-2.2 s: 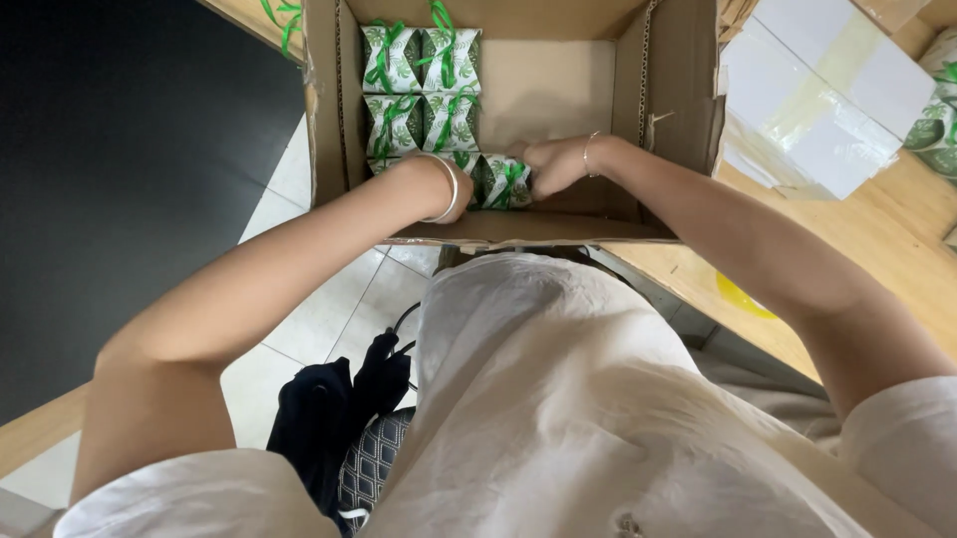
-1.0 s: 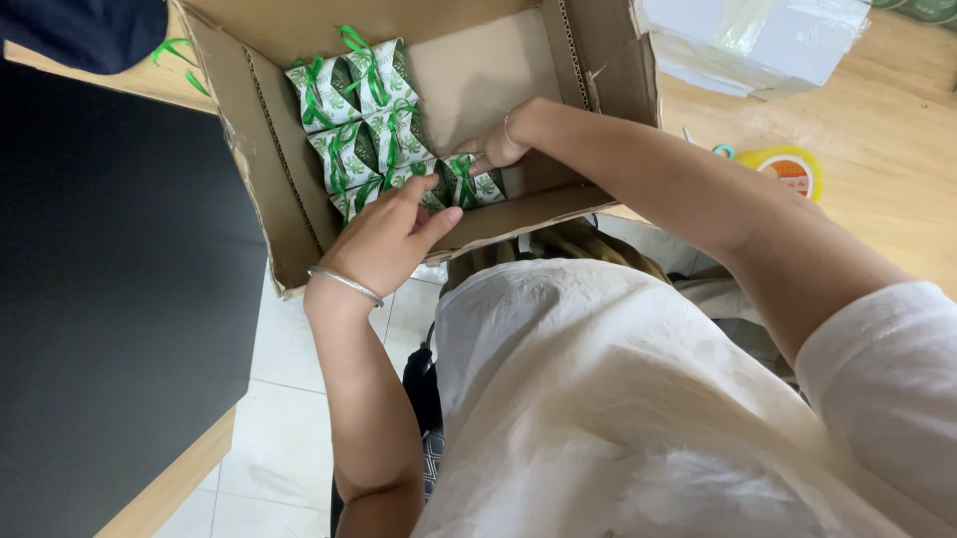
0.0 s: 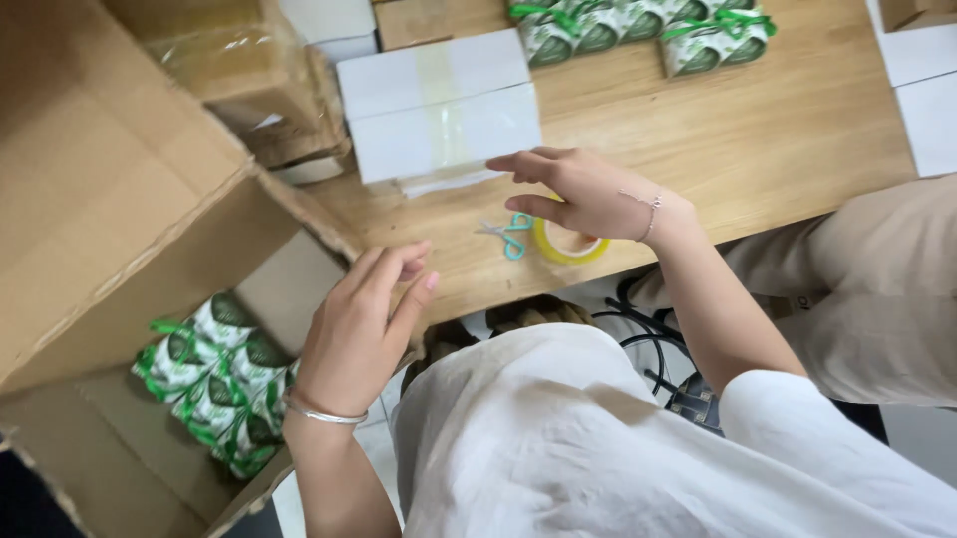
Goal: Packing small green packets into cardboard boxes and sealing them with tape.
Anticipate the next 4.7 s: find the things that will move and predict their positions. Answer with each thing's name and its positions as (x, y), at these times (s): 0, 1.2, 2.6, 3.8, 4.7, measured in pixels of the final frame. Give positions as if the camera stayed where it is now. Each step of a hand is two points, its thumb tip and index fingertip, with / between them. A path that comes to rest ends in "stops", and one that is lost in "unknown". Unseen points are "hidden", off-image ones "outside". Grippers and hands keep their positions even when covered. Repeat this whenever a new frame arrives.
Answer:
green and white ribboned packet: (691, 49) (719, 73) (217, 451) (321, 335) (353, 329)
left hand: (434, 281)/(423, 249) (710, 68)/(709, 50) (202, 436)/(171, 448) (348, 451)/(351, 446) (408, 398)/(393, 370)
right hand: (509, 213)/(488, 170) (775, 156)/(764, 141) (254, 386)/(207, 382) (336, 313)/(303, 330) (436, 231)/(418, 211)

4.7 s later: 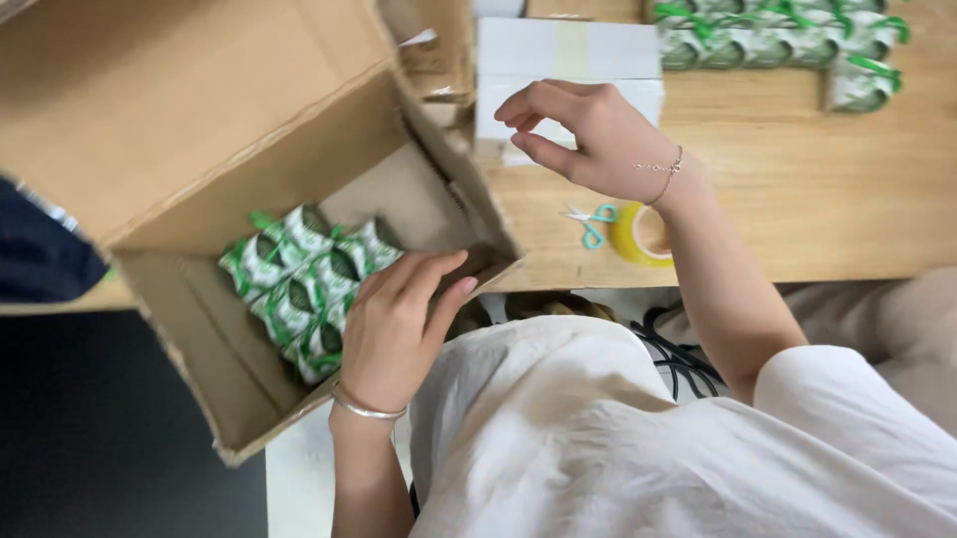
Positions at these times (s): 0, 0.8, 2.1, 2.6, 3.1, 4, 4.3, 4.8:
green and white ribboned packet: (860, 82) (906, 86) (703, 163) (386, 251) (346, 219) (376, 219) stops
left hand: (470, 286)/(459, 261) (875, 176)/(857, 170) (739, 214)/(702, 109) (449, 283)/(334, 275) (390, 332)/(355, 328) (389, 327)/(376, 321) (511, 302)/(489, 277) (597, 275)/(548, 215)
right hand: (523, 143)/(512, 120) outside (767, 132)/(763, 125) (403, 213)/(382, 226) (363, 205)/(350, 201) (396, 194)/(372, 172) (629, 143)/(619, 127) (857, 104)/(854, 92)

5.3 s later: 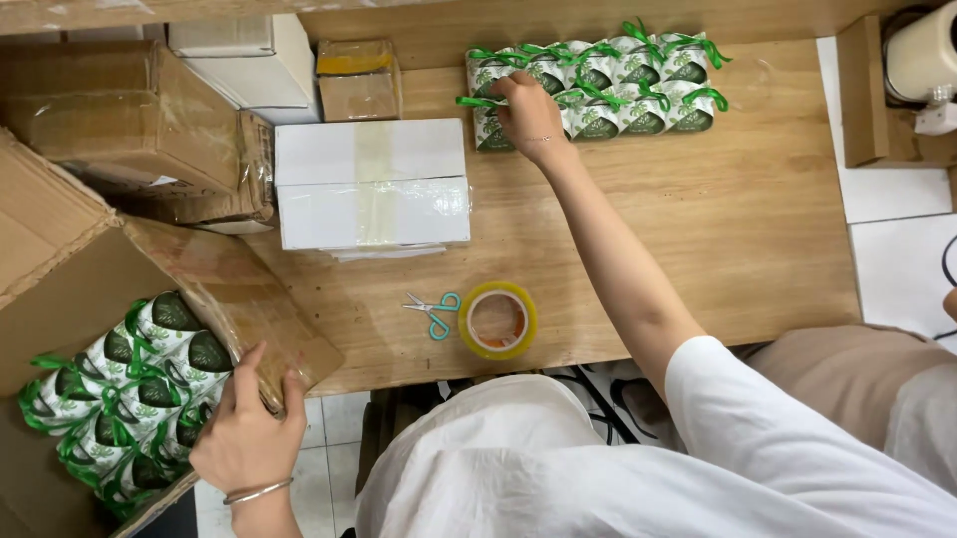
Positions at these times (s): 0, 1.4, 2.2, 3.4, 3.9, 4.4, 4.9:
green and white ribboned packet: (495, 124) (216, 347) (272, 379) hidden hidden hidden (252, 414)
green and white ribboned packet: (555, 120) (555, 120) (555, 120) (565, 117) (558, 134) (544, 190) (354, 337)
left hand: (287, 371)/(258, 349) (153, 486)/(139, 471) (170, 473)/(169, 464) (559, 130)/(567, 104) (567, 108)/(569, 100) (547, 175)/(533, 164) (235, 392)/(225, 386)
right hand: (503, 112)/(495, 95) (172, 371)/(153, 386) (219, 394)/(197, 401) unknown

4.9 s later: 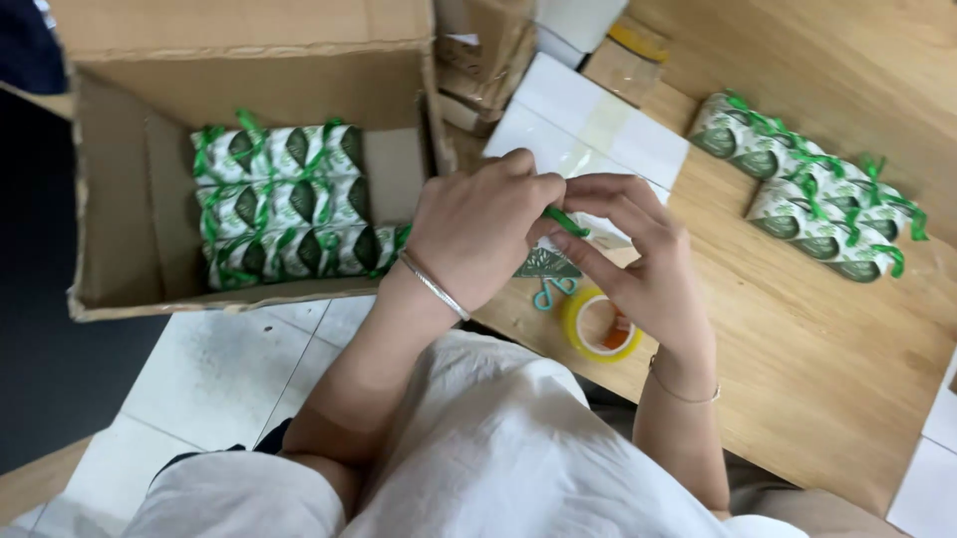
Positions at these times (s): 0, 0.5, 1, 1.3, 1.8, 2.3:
green and white ribboned packet: (392, 248) (392, 248) (437, 217) (429, 221) (420, 230) hidden
green and white ribboned packet: (550, 245) (370, 143) (421, 163) (416, 172) (390, 167) hidden
left hand: (540, 221)/(540, 211) (316, 121)/(281, 105) (437, 237)/(448, 227) (416, 235)/(441, 231) (408, 232)/(429, 219) (542, 221)/(549, 162)
right hand: (558, 239)/(566, 201) (373, 128)/(384, 110) (406, 145)/(413, 127) (407, 161)/(413, 157) (379, 169)/(381, 139) (599, 228)/(604, 185)

